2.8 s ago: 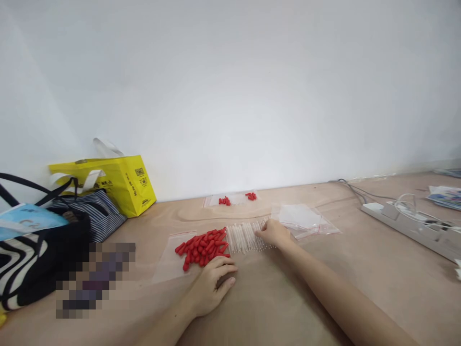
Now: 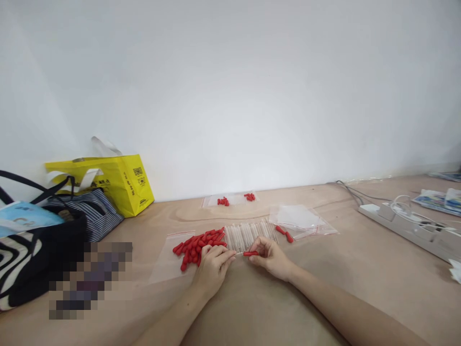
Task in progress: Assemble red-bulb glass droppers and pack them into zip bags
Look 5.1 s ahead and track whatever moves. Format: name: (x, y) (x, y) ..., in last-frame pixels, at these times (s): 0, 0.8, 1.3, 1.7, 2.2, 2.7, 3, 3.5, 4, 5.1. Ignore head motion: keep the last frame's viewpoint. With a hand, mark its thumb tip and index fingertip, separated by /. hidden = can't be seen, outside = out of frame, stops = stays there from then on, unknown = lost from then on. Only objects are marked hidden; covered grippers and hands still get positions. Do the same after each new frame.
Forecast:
red rubber bulb: (251, 254) (250, 254) (252, 254) (253, 254) (254, 256) (250, 257) (249, 257) (249, 260) (254, 257) (259, 236)
clear glass dropper tube: (236, 254) (238, 254) (240, 255) (240, 257) (241, 258) (242, 258) (241, 258) (242, 260) (242, 259) (246, 247)
left hand: (234, 257)/(239, 254) (236, 257)/(242, 256) (235, 258)/(241, 260) (237, 259)/(243, 262) (239, 259)/(244, 261) (239, 259)/(245, 258) (238, 258)/(243, 260) (237, 260)/(246, 263) (240, 257)/(245, 261) (238, 253)/(242, 256)
right hand: (249, 260)/(253, 254) (247, 257)/(249, 255) (247, 258)/(249, 258) (246, 261)/(250, 258) (246, 262)/(247, 262) (249, 260)/(244, 258) (248, 259)/(245, 259) (247, 260)/(242, 263) (250, 261)/(249, 259) (251, 242)/(256, 237)

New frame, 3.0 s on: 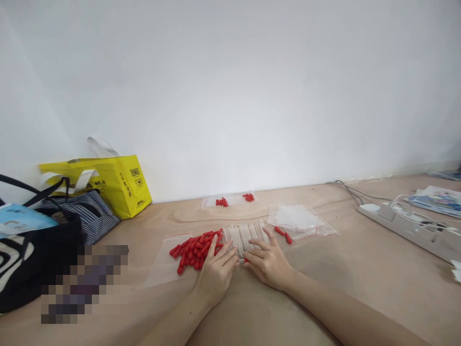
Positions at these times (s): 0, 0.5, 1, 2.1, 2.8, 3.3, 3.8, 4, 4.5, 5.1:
red rubber bulb: (247, 259) (247, 263) (252, 260) (258, 239) (286, 215) (280, 223) stops
red rubber bulb: (279, 230) (279, 230) (279, 230) (279, 230) (279, 230) (278, 232) (273, 229) (269, 244) (269, 245) (268, 256)
clear glass dropper tube: (239, 260) (240, 263) (241, 262) (245, 250) (295, 234) stops
left hand: (236, 261)/(241, 262) (235, 262)/(244, 266) (238, 260)/(243, 263) (236, 255)/(240, 259) (225, 267)/(229, 259) (224, 260)/(226, 262) (226, 254)/(230, 256) (229, 244)/(230, 248) (253, 248)/(254, 240) (250, 234)/(246, 233)
right hand: (246, 261)/(243, 261) (245, 263)/(240, 266) (248, 263)/(247, 262) (249, 244)/(254, 239) (283, 219)/(286, 216) (277, 228)/(282, 229) (274, 229)/(276, 235) (270, 245)/(270, 247) (271, 249)/(261, 242) (269, 259)/(268, 257)

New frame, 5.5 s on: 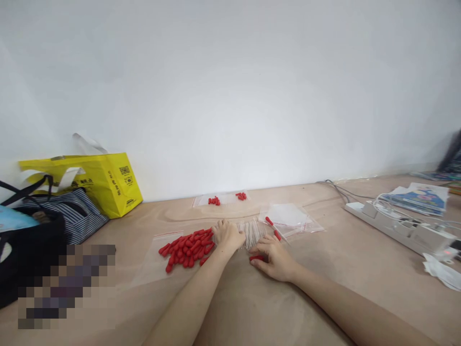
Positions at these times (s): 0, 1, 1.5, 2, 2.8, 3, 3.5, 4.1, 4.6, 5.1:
red rubber bulb: (256, 258) (242, 255) (242, 259) (244, 263) (244, 262) (244, 262) (242, 265) (242, 262) (242, 259) (242, 248)
clear glass dropper tube: hidden (228, 258) (229, 262) (231, 264) (231, 264) (232, 265) (230, 268) (230, 265) (230, 264) (231, 259)
left hand: (240, 231)/(237, 232) (221, 260)/(227, 260) (220, 262)/(229, 262) (222, 265)/(230, 267) (224, 265)/(231, 267) (226, 265)/(230, 268) (223, 266)/(231, 270) (225, 265)/(231, 267) (226, 265)/(231, 267) (230, 265)/(234, 261)
right hand: (254, 263)/(251, 258) (241, 260)/(238, 259) (240, 263)/(237, 265) (240, 269)/(238, 268) (236, 275)/(234, 264) (240, 270)/(240, 266) (235, 270)/(239, 270) (235, 267)/(239, 267) (235, 272)/(235, 259) (236, 251)/(239, 247)

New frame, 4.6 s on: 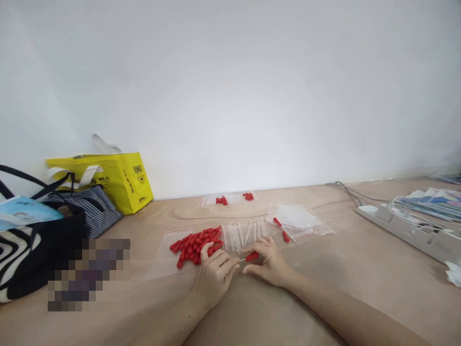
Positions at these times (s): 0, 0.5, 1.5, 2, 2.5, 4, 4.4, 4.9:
red rubber bulb: (251, 257) (253, 245) (277, 221) stops
red rubber bulb: (285, 236) (285, 236) (281, 234) (280, 233) (241, 268) (230, 258) stops
clear glass dropper tube: (240, 261) (242, 256) hidden hidden (288, 233) stops
clear glass dropper tube: hidden hidden hidden hidden hidden (261, 236) (251, 246) (251, 251)
left hand: (235, 262)/(240, 264) (240, 263)/(243, 259) (234, 263)/(237, 264) (234, 263)/(237, 264) (233, 263)/(245, 258) (228, 260)/(233, 258) stops
right hand: (244, 270)/(244, 257) (246, 249)/(248, 245) (281, 228)/(286, 230) (282, 234)/(286, 241) (247, 253)/(251, 262) (268, 240)/(266, 244) (262, 251)/(255, 253) (259, 253)/(257, 256)

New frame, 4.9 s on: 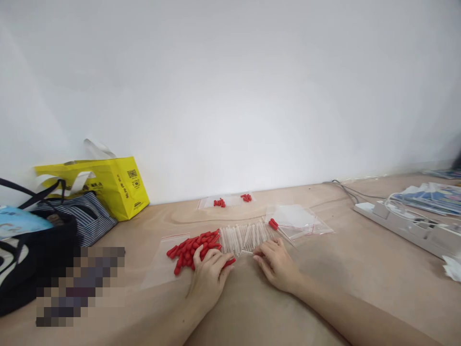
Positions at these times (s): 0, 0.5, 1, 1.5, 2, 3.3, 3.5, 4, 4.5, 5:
red rubber bulb: (229, 261) (230, 256) (230, 258) (229, 258) (232, 265) (233, 267) (233, 268) (231, 263) (277, 219) (276, 222)
clear glass dropper tube: (250, 254) (248, 249) (245, 254) (240, 259) (242, 263) (243, 265) (243, 267) (243, 262) (286, 229) hidden
left hand: (230, 264)/(234, 260) (225, 261)/(237, 253) (228, 261)/(235, 260) (230, 260)/(234, 262) (235, 264)/(237, 270) (236, 265)/(237, 269) (236, 267)/(238, 272) (231, 262)/(235, 266) (226, 261)/(229, 250) (221, 264)/(220, 260)
right hand: (258, 256)/(256, 259) (257, 252)/(251, 254) (253, 256)/(249, 258) (250, 262)/(244, 265) (252, 263)/(246, 267) (251, 262)/(248, 270) (250, 264)/(249, 273) (251, 263)/(247, 266) (291, 230)/(290, 236) (282, 228)/(284, 231)

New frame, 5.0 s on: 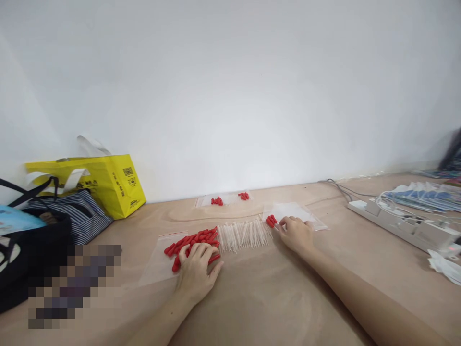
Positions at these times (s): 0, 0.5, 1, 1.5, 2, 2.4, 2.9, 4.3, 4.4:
red rubber bulb: (214, 257) (214, 258) (226, 264) (228, 262) (228, 256) (226, 257) (228, 263) (231, 267) (231, 267)
clear glass dropper tube: hidden hidden hidden hidden (241, 253) (237, 256) (238, 261) (238, 265) (237, 265)
left hand: (219, 261)/(218, 257) (211, 258)/(211, 259) (224, 264)/(226, 266) (226, 261)/(229, 265) (224, 259)/(230, 259) (226, 258)/(230, 260) (229, 263)/(231, 267) (232, 267)/(234, 273) (230, 265)/(234, 270)
right hand: (278, 225)/(281, 228) (269, 228)/(271, 230) unknown

